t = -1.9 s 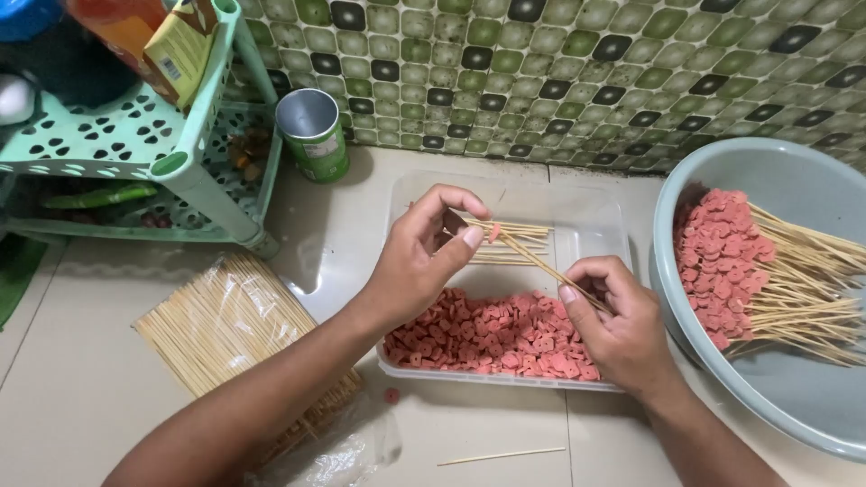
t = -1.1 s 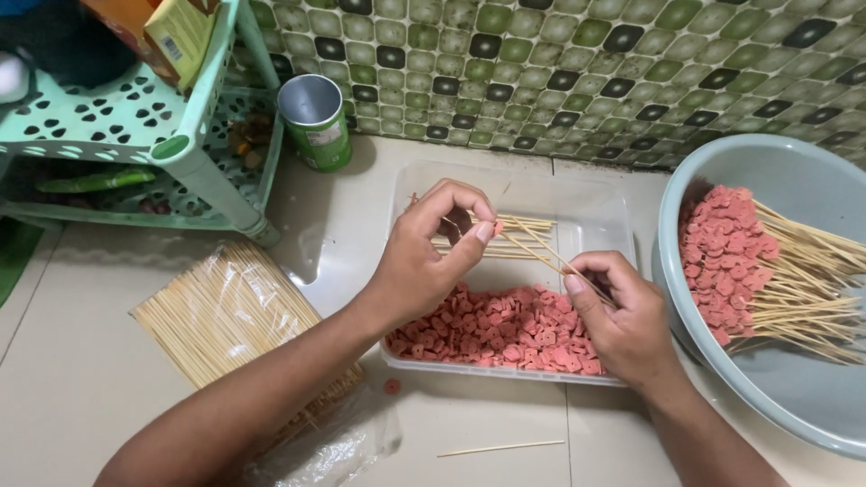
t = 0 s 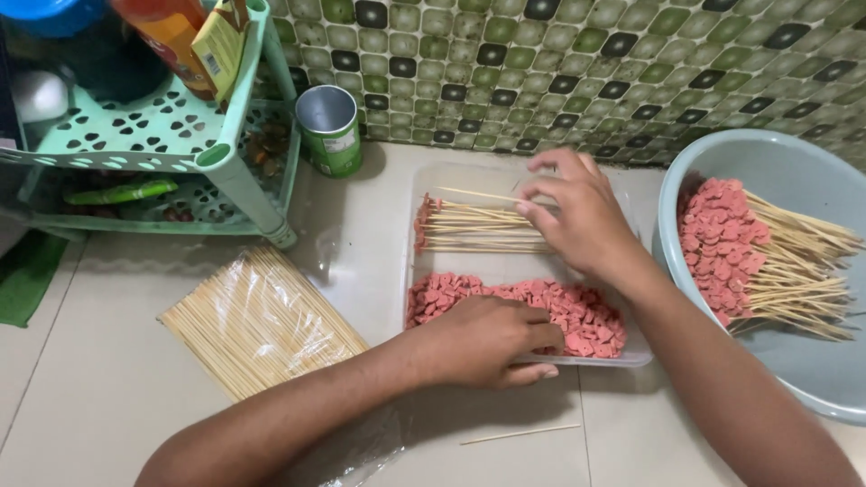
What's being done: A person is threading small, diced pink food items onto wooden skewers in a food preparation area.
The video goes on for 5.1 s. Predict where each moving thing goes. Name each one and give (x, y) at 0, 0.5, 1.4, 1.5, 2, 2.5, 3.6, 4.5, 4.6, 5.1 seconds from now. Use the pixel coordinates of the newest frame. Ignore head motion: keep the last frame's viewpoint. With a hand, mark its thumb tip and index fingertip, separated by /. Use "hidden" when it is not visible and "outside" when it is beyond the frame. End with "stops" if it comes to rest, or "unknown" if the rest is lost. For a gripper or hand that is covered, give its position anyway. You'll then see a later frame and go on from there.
wooden skewer: (503, 198) (483, 198) (479, 204) (480, 203) (523, 203) (530, 255) (581, 211) (579, 213) (578, 213) (566, 226)
small pink food slice: hidden hidden hidden hidden hidden hidden hidden (548, 283) (544, 268) (519, 182)
left hand: (546, 375)/(551, 349) (547, 376)/(549, 347) (544, 378)/(544, 353) (543, 377)/(544, 354) (522, 309)/(525, 307) (503, 320)/(505, 318) (555, 324)/(568, 321) (568, 301)/(566, 288) (569, 270)/(574, 263) (512, 184)/(515, 174)
right hand: (522, 208)/(522, 208) (492, 210)/(493, 207) (489, 213)/(488, 210) (489, 213)/(488, 210) (536, 214)/(527, 218) (555, 268)/(540, 261) (605, 242)/(579, 242) (606, 242)/(577, 238) (604, 239)/(580, 231) (593, 247)/(579, 234)

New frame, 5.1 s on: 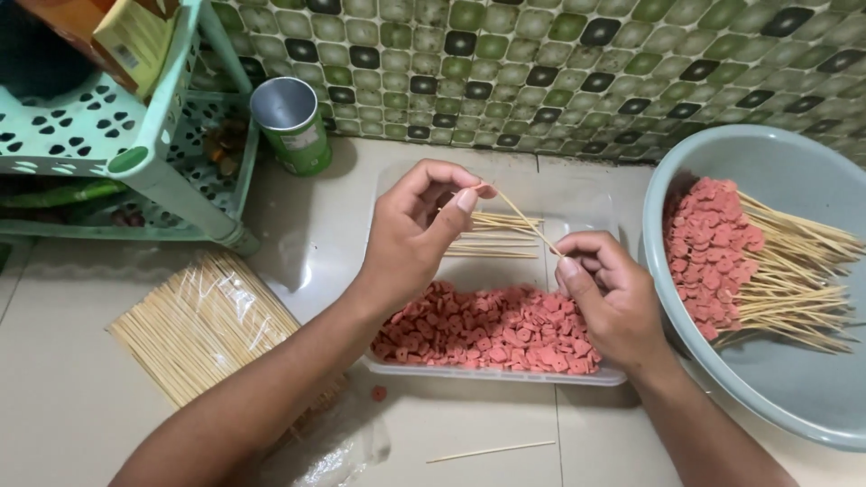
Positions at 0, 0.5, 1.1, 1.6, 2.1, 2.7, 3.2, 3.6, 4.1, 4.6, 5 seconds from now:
wooden skewer: (539, 234) (534, 236) (532, 236) (526, 236) (526, 239) (517, 241) (482, 243) hidden hidden hidden hidden
small pink food slice: (480, 188) (485, 189) (488, 195) (483, 199) (486, 204) (476, 217) (452, 235) hidden hidden hidden hidden
left hand: (472, 191)/(476, 179) (478, 198)/(478, 182) (485, 209)/(474, 165) (472, 196)/(482, 181) (466, 200)/(475, 182) (537, 389)/(527, 367) (533, 394)/(513, 378) (535, 397)/(524, 373) (535, 394)/(532, 368) (547, 403)/(541, 365) (525, 390)/(526, 348)
right hand: (567, 257)/(553, 243) (564, 259)/(552, 243) (562, 258)/(549, 242) (561, 259)/(549, 245) (561, 261)/(551, 252) (550, 268)/(549, 266) (538, 269)/(536, 264) (481, 213)/(480, 208) (465, 217)/(464, 213) (474, 217)/(468, 204) (510, 200)/(508, 180)

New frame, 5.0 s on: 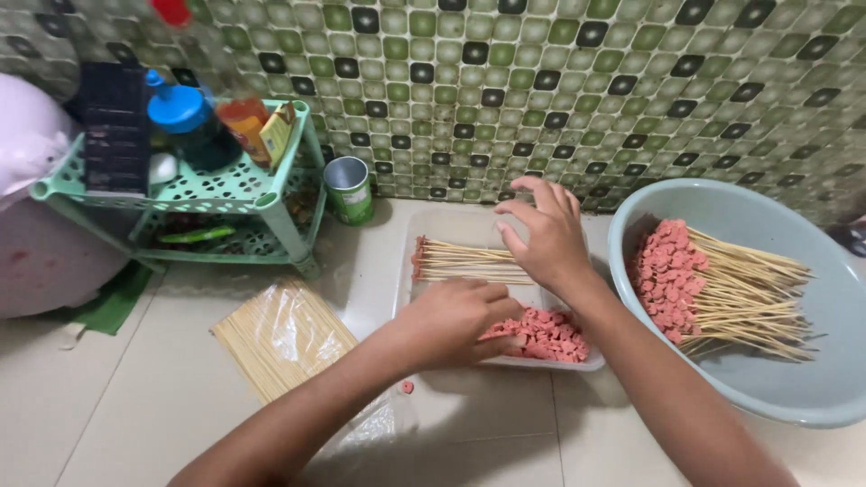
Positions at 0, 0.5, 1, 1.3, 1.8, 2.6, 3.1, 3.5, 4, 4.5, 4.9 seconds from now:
clear plastic bag of skewers: (290, 346) (290, 346) (290, 346) (300, 351) (297, 350) (299, 350) (299, 345) (300, 344) (308, 342) stops
handful of bare wooden skewers: hidden hidden hidden hidden hidden hidden hidden (276, 379) (276, 372) (284, 373) (305, 383)
left hand: (513, 347)/(513, 320) (443, 393)/(438, 367) (339, 426)/(327, 407) (330, 451)/(312, 423) (297, 414)/(291, 415) (236, 440)/(245, 413) (250, 448)/(249, 419) (296, 451)/(261, 414) (331, 409)/(246, 362) stops
right hand: (502, 226)/(500, 213) (447, 304)/(441, 285) (356, 402)/(344, 386) (347, 423)/(335, 412) (327, 431)/(314, 417) (300, 416)/(313, 413) (294, 415)/(316, 412) (298, 411)/(323, 405) (303, 404)/(334, 403) (332, 413)/(357, 414) (354, 414)/(371, 427)

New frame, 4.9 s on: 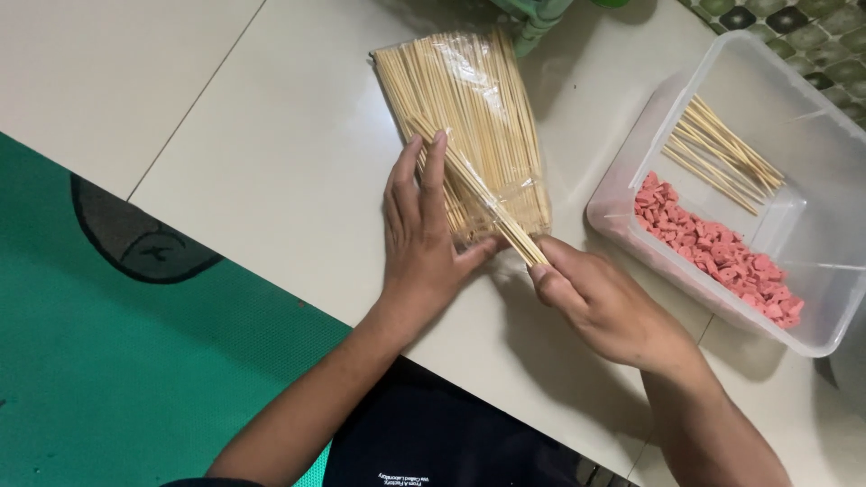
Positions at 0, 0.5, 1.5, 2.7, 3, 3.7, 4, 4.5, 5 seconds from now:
clear plastic bag of skewers: (465, 141) (463, 144) (456, 125) stops
handful of bare wooden skewers: (484, 200) (560, 285) outside outside outside outside outside outside outside
left hand: (494, 242)/(438, 130) (508, 259)/(441, 145) outside outside outside outside outside outside outside
right hand: (538, 270)/(546, 291) (629, 356)/(646, 387) outside outside outside outside outside outside outside

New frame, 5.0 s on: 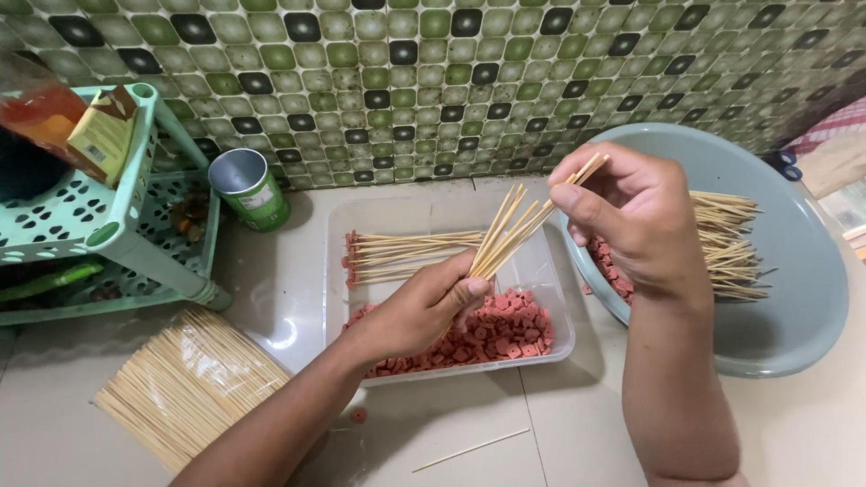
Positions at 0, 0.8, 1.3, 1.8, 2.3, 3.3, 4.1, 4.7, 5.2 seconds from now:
handful of bare wooden skewers: (487, 261) (425, 219) (406, 206) (452, 231) (460, 238) (458, 243) (451, 238) (441, 236) (430, 229)
left hand: (488, 278)/(476, 304) (432, 226)/(441, 261) (420, 214)/(436, 240) (450, 239)/(478, 254) (457, 246)/(486, 257) (457, 251)/(486, 262) (445, 240)/(468, 264) (443, 237)/(457, 261) (434, 224)/(454, 243)
right hand: (554, 188)/(557, 188) (599, 375)/(609, 357) (405, 310)/(402, 316) (516, 192)/(530, 160) (516, 179)/(521, 174) (516, 180)/(517, 182) (519, 169)/(528, 166) (565, 151)/(574, 146) (639, 152)/(646, 155)

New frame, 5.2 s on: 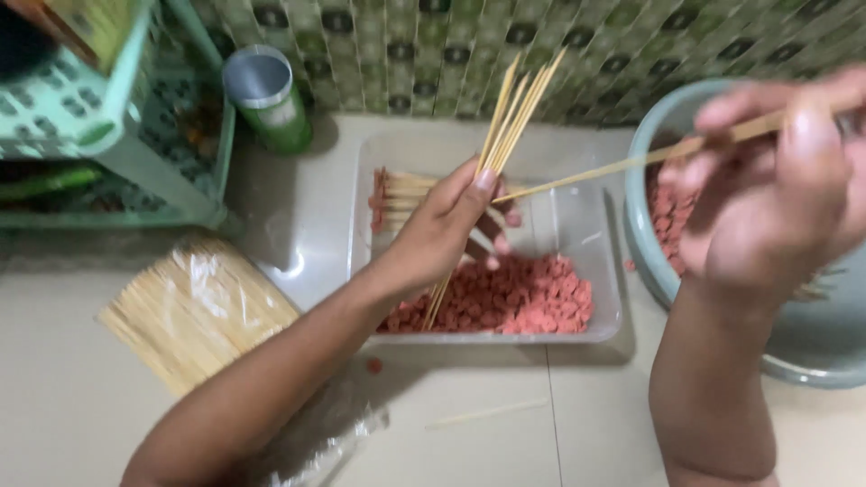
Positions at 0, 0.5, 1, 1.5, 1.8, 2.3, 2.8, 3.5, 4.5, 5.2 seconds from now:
handful of bare wooden skewers: (483, 179) (470, 184) (398, 127) (483, 168) (477, 167) (517, 193) (543, 215) (538, 223) (503, 184) (525, 217)
left hand: (490, 173)/(507, 198) (473, 157)/(502, 194) (402, 128)/(439, 161) (502, 191)/(519, 207) (497, 194)/(514, 217) (513, 205)/(542, 234) (534, 226)/(551, 264) (538, 233)/(541, 262) (509, 200)/(509, 239) (524, 225)/(538, 258)
right hand: (808, 111)/(806, 117) (487, 318)/(480, 309) (500, 237)/(483, 212) (519, 209)/(489, 207) (514, 215)/(494, 217) (616, 164)/(591, 115) (609, 148)/(625, 126) (767, 130)/(777, 118) (490, 326)/(473, 327) (629, 144)/(636, 115)

